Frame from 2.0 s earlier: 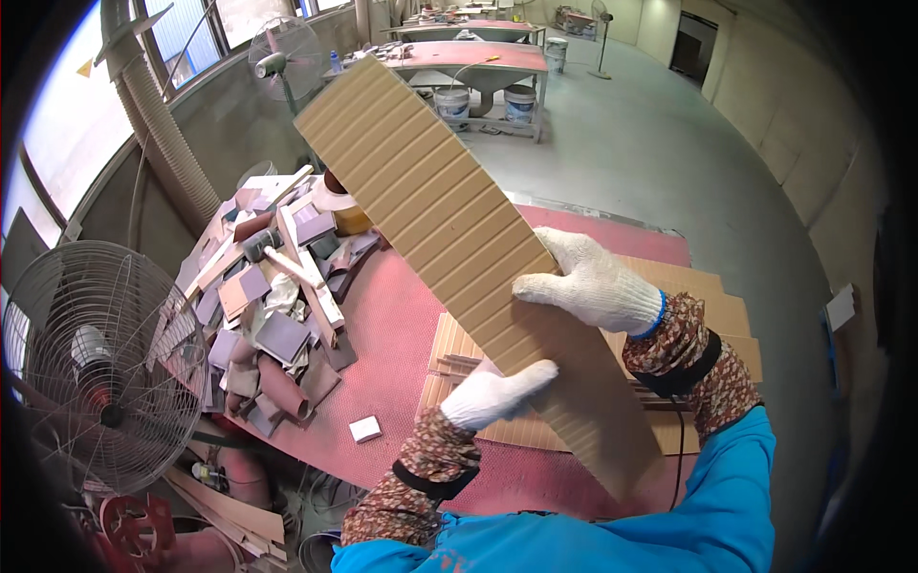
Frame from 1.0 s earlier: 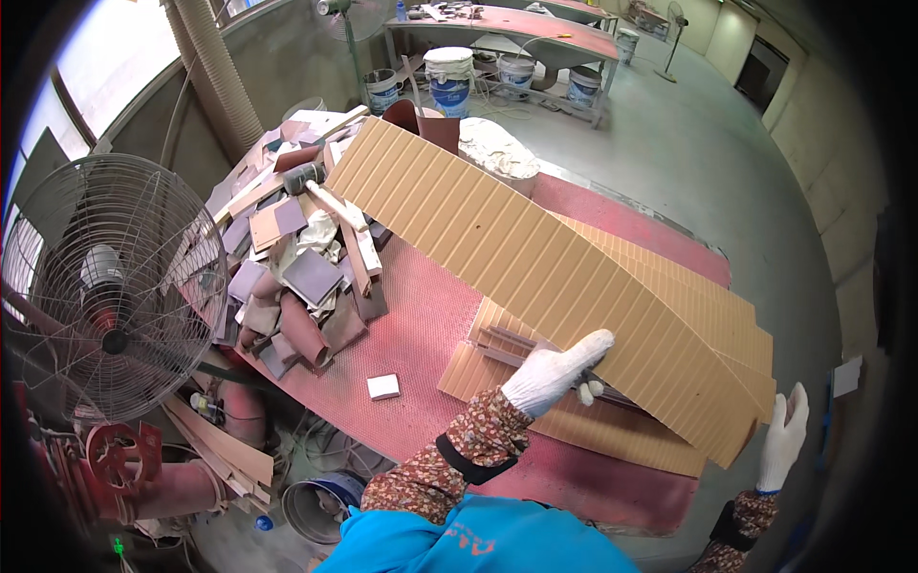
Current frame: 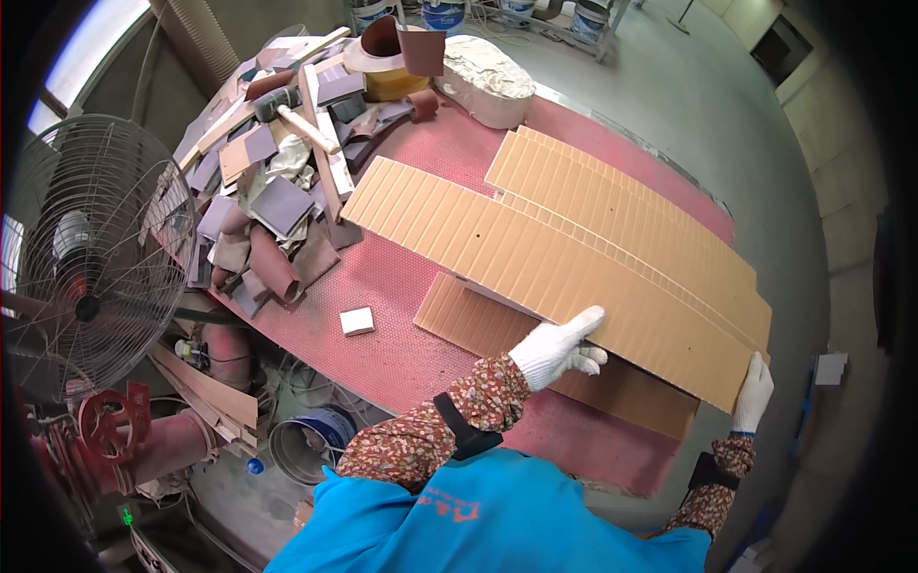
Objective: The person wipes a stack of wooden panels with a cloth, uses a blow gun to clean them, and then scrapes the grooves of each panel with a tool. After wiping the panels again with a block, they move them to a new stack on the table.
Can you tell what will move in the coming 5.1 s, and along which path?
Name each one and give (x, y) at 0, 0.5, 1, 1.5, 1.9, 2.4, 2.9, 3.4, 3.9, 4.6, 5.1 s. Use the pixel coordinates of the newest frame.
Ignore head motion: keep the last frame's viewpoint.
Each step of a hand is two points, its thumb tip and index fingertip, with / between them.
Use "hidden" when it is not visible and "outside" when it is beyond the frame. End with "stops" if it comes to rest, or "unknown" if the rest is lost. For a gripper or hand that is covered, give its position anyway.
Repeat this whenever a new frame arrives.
long grooved wooden panel: (588, 282) (588, 284) (583, 288) (514, 211) stops
small white sanding block: (357, 321) (357, 321) (366, 319) (369, 320) (464, 317) (548, 297) (548, 276) (560, 245) (565, 223) (538, 274) (552, 221)
left hand: (597, 311)/(598, 327) (607, 317)/(607, 348) (375, 341)/(357, 303) (373, 345)/(366, 305) (468, 356)/(472, 304) (505, 297)/(526, 208) stops
right hand: (759, 355)/(749, 357) (753, 324)/(751, 330) (767, 370)/(766, 368) (463, 372)/(471, 366) (477, 327)/(474, 320) (563, 301)/(569, 320) (555, 289)/(566, 307) (567, 259)/(579, 280) (571, 239)/(580, 264) (544, 289)/(553, 309) (557, 238)/(569, 259)

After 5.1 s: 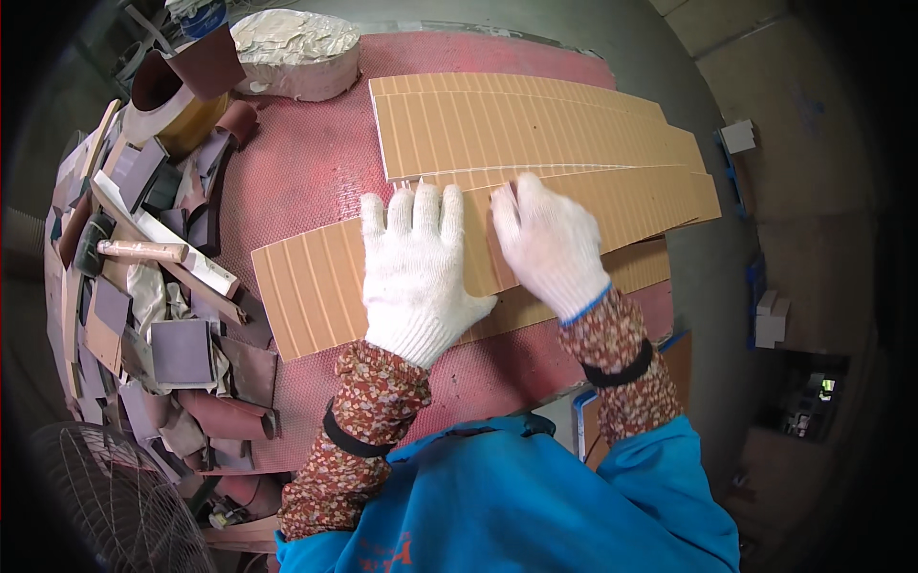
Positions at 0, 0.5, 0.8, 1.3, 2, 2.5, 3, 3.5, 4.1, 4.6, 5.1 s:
small white sanding block: (506, 193) (502, 196) (505, 223) (504, 223) (547, 246) (535, 223) (525, 190) (564, 252) (562, 248) (561, 195) (571, 240)
right hand: (500, 197)/(520, 210) (501, 198)/(521, 209) (503, 222)/(521, 232) (506, 229)/(525, 238) (542, 245)/(556, 259) (534, 223)/(551, 234) (527, 193)/(544, 207) (559, 255)/(572, 268) (561, 244)/(573, 257) (557, 194)/(569, 208) (567, 236)/(579, 248)

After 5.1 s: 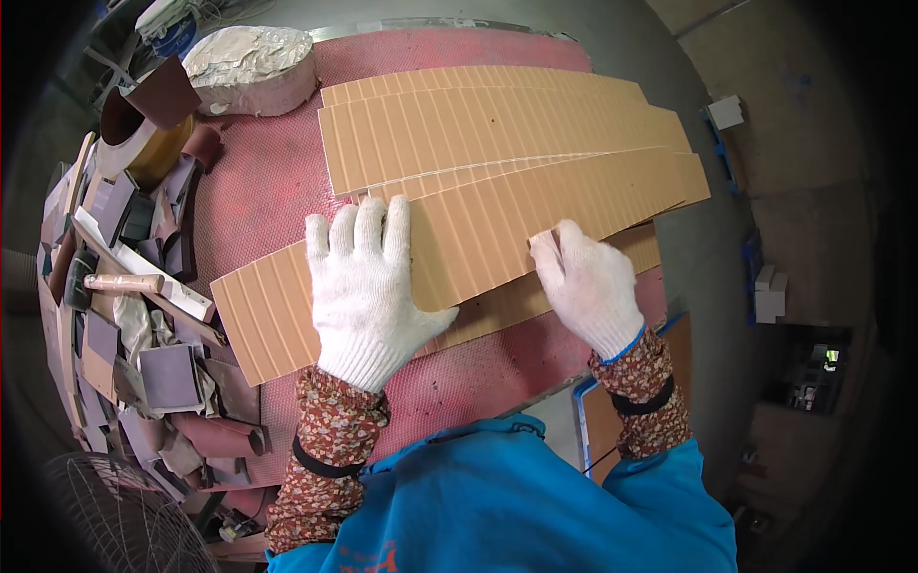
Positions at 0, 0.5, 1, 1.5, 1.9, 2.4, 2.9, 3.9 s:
small white sanding block: (546, 239) (553, 238) (540, 172) (568, 249) (542, 155) (567, 222) (559, 214) (597, 296)
right hand: (540, 235)/(556, 247) (550, 234)/(564, 246) (537, 174)/(552, 184) (567, 248)/(578, 261) (543, 161)/(558, 175) (564, 223)/(575, 234) (562, 217)/(576, 230) (594, 297)/(599, 302)

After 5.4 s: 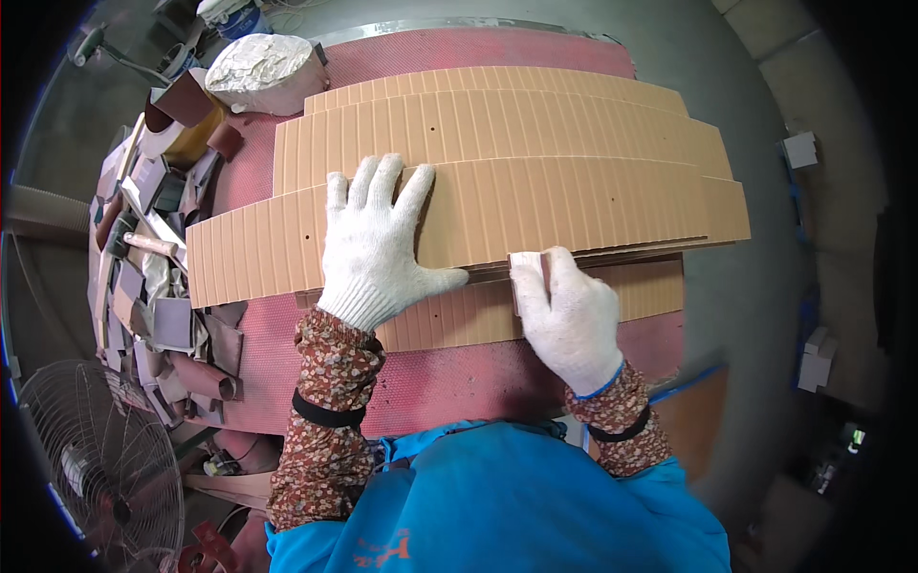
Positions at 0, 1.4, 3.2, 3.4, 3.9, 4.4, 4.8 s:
small white sanding block: (525, 269) (513, 135) (565, 256) (554, 186) (561, 246) (578, 248) (559, 133)
right hand: (522, 264)/(542, 281) (508, 142)/(532, 159) (556, 254)/(576, 272) (546, 185)/(566, 203) (557, 244)/(576, 258) (571, 249)/(588, 268) (555, 134)/(573, 147)

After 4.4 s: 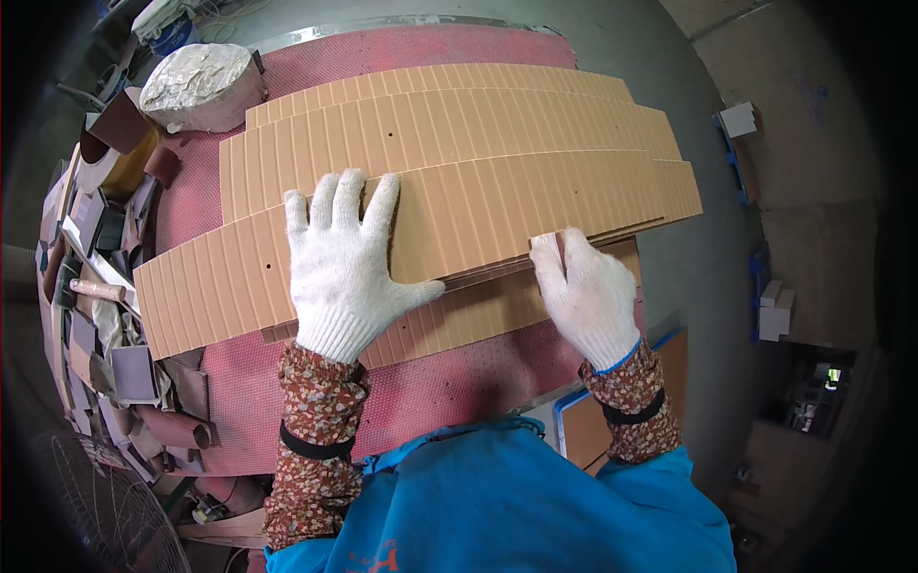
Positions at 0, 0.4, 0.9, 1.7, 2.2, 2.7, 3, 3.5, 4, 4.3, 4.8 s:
small white sanding block: (548, 242) (519, 129) (528, 164) (548, 191) (560, 244) (575, 235) (551, 142) (561, 184) (581, 235) (580, 221) (568, 179)
right hand: (542, 244)/(559, 261) (516, 131)/(532, 142) (526, 164)/(541, 177) (543, 189)/(559, 205) (558, 240)/(573, 252) (569, 233)/(584, 250) (549, 145)/(562, 159) (557, 180)/(567, 193) (575, 234)/(587, 247) (576, 221)/(587, 233) (568, 178)/(581, 191)

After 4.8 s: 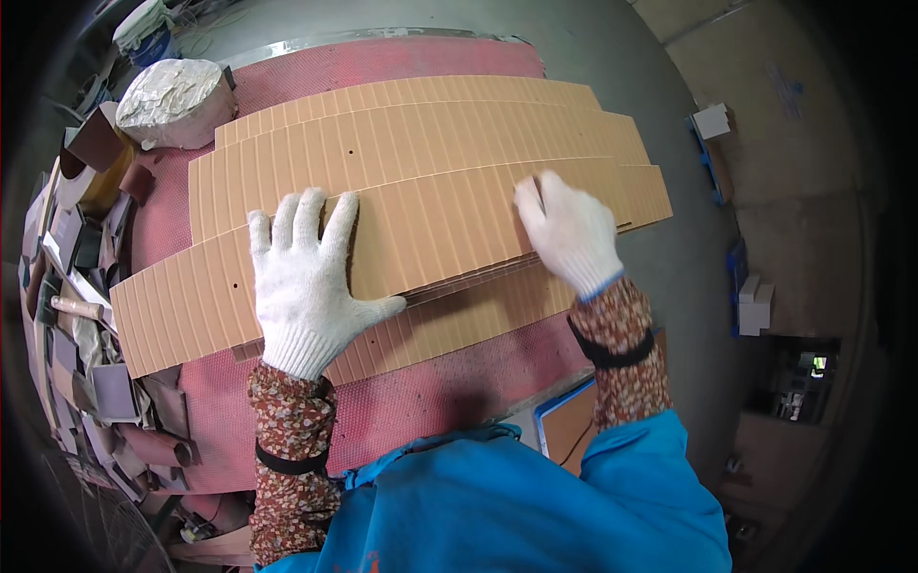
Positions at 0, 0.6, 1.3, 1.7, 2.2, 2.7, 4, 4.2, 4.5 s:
long grooved wooden panel: (387, 239) (387, 239) (387, 239) (387, 239) (387, 239) (387, 239) (388, 247) (447, 236) (426, 261)
small white sanding block: (529, 188) (525, 161) (440, 392) (343, 425) (253, 428) (234, 431) stops
left hand: (386, 302)/(343, 197) (388, 301)/(347, 194) (430, 416)/(416, 357) (339, 433)/(336, 419) (249, 427)/(244, 434) (218, 418)/(213, 420) (144, 324)/(146, 302) (142, 368)/(138, 348) (165, 432)/(166, 411)
right hand: (529, 187)/(543, 199) (526, 165)/(538, 177) (446, 398)/(450, 394) (361, 438)/(360, 415) (422, 413)/(430, 394) (421, 401)/(431, 384) (463, 359)/(474, 348) (538, 296)/(533, 293) (622, 233)/(579, 234)

